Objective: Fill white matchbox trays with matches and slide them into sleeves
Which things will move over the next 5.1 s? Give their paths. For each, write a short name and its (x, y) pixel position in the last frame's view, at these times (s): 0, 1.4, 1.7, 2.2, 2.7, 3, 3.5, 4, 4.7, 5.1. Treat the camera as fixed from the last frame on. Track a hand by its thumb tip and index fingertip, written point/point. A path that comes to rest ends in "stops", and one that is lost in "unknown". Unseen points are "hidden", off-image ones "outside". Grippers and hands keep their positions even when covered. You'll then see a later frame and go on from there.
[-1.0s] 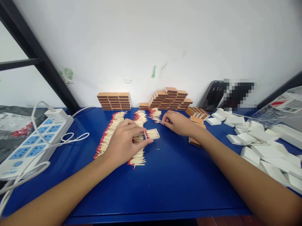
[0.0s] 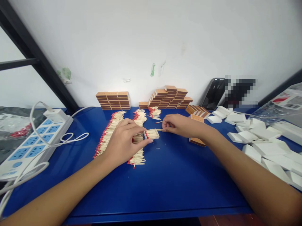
white matchbox tray full of matches: (152, 134) (155, 144) (154, 144) (154, 144) (154, 142) (153, 142) (154, 143) (149, 129) stops
orange matchbox sleeve: (190, 109) (190, 109) (190, 109) (190, 109) (190, 109) (190, 109) (188, 110) (168, 120) (161, 126) (157, 125)
few red-tipped matches: (159, 130) (154, 139) (153, 140) hidden hidden hidden hidden hidden hidden hidden
left hand: (151, 141)/(147, 132) (154, 152)/(154, 143) (154, 149)/(154, 142) (153, 149)/(153, 141) (153, 148)/(152, 142) (152, 146)/(151, 135) (151, 147)/(148, 140) (148, 135)/(144, 128) stops
right hand: (163, 130)/(165, 131) (157, 141)/(161, 140) (156, 140)/(162, 139) (157, 140)/(163, 139) (178, 109)/(184, 111) (192, 106)/(198, 108) (190, 111)/(195, 111) (172, 122)/(175, 118) (163, 135)/(161, 125) (160, 133)/(156, 123)

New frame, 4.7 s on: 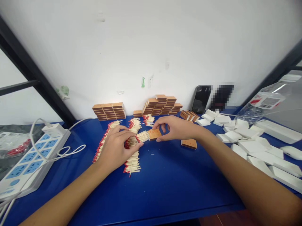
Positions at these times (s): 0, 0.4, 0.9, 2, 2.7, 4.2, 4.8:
orange matchbox sleeve: (154, 133) (151, 132) (145, 144) (190, 136) stops
white matchbox tray: (203, 122) (203, 122) (203, 122) (203, 122) (203, 123) (156, 149) (150, 146)
few red-tipped matches: hidden hidden hidden hidden hidden (155, 132) (151, 146)
left hand: (142, 143)/(137, 138) (141, 142)/(137, 136) (147, 157)/(140, 142) (143, 143)/(141, 138) (141, 141)/(140, 138) (156, 158)/(152, 147) (148, 151)/(148, 144)
right hand: (157, 142)/(155, 132) (153, 140)/(150, 130) (147, 154)/(140, 142) (188, 142)/(189, 134) (203, 125)/(206, 123) (156, 132)/(161, 135) (156, 145)/(158, 146)

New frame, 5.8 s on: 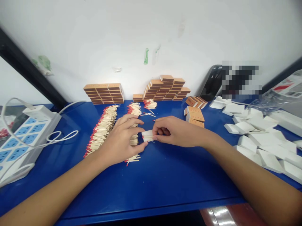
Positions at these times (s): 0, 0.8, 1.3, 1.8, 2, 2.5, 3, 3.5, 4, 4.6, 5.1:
white matchbox tray: (149, 136) (148, 138) (149, 138) (153, 142) (152, 141) (150, 140) (149, 140) (148, 137) (146, 134) (147, 136) (147, 137)
few red-tipped matches: hidden (157, 121) (156, 121) (155, 121) (155, 122) (149, 117) (145, 119) (147, 118) (147, 132) hidden hidden
left hand: (146, 141)/(147, 133) (147, 143)/(148, 137) (146, 143)/(147, 136) (149, 147)/(150, 139) (149, 147)/(150, 139) (147, 145)/(148, 138) (147, 145)/(148, 139) (145, 142)/(146, 135) (144, 140)/(144, 132) (144, 142)/(145, 134) (145, 142)/(145, 135)
right hand: (155, 138)/(158, 139) (151, 142)/(153, 144) (153, 139)/(156, 142) (156, 119)/(159, 119) (156, 120)/(160, 123) (152, 116)/(153, 118) (148, 117)/(150, 119) (151, 117)/(152, 119) (153, 130)/(155, 133) (149, 125)/(151, 127) (150, 115)/(152, 117)

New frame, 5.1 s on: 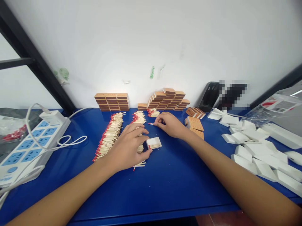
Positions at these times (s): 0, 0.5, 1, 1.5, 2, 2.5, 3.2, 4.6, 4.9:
few red-tipped matches: (152, 124) (153, 124) (152, 125) (155, 126) (151, 141) hidden hidden hidden hidden
few red-tipped matches: hidden hidden hidden hidden hidden (154, 119) (156, 123) (158, 128) (153, 132)
right hand: (154, 122)/(156, 125) (158, 119)/(158, 121) (153, 124)/(156, 126) (157, 126)/(159, 128) (153, 138)/(153, 140) (158, 120)/(155, 119) (161, 122)/(162, 125) (162, 127)/(163, 130) (158, 130)/(161, 133)

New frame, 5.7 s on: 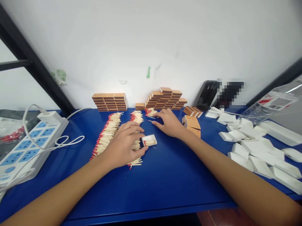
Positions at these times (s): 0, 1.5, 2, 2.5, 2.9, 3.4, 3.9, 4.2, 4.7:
few red-tipped matches: (152, 119) (151, 123) (153, 127) (147, 140) hidden hidden hidden hidden hidden
few red-tipped matches: hidden hidden hidden hidden hidden (151, 119) (152, 124) stops
right hand: (153, 122)/(153, 118) (152, 123)/(154, 123) (154, 125)/(157, 128) (149, 136)/(150, 138) (154, 121)/(151, 116) (153, 121)/(152, 119) (156, 124)/(158, 124) (157, 124)/(159, 126) (154, 123)/(154, 123)

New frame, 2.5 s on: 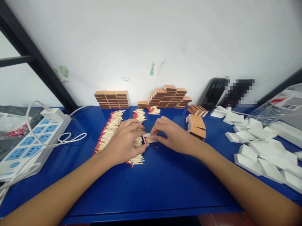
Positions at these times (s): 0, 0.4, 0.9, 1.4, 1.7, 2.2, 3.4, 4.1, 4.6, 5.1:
few red-tipped matches: hidden hidden (153, 117) (155, 121) (155, 123) (154, 122) (150, 136) hidden hidden hidden
few red-tipped matches: hidden hidden hidden hidden hidden hidden hidden (154, 117) (157, 123) (157, 123)
right hand: (152, 135)/(153, 136) (157, 119)/(154, 114) (156, 118)/(154, 117) (159, 122)/(161, 122) (160, 122)/(162, 124) (156, 121)/(157, 121) (154, 133)/(153, 135) (157, 119)/(156, 119) (162, 122)/(162, 124) (159, 122)/(157, 122)

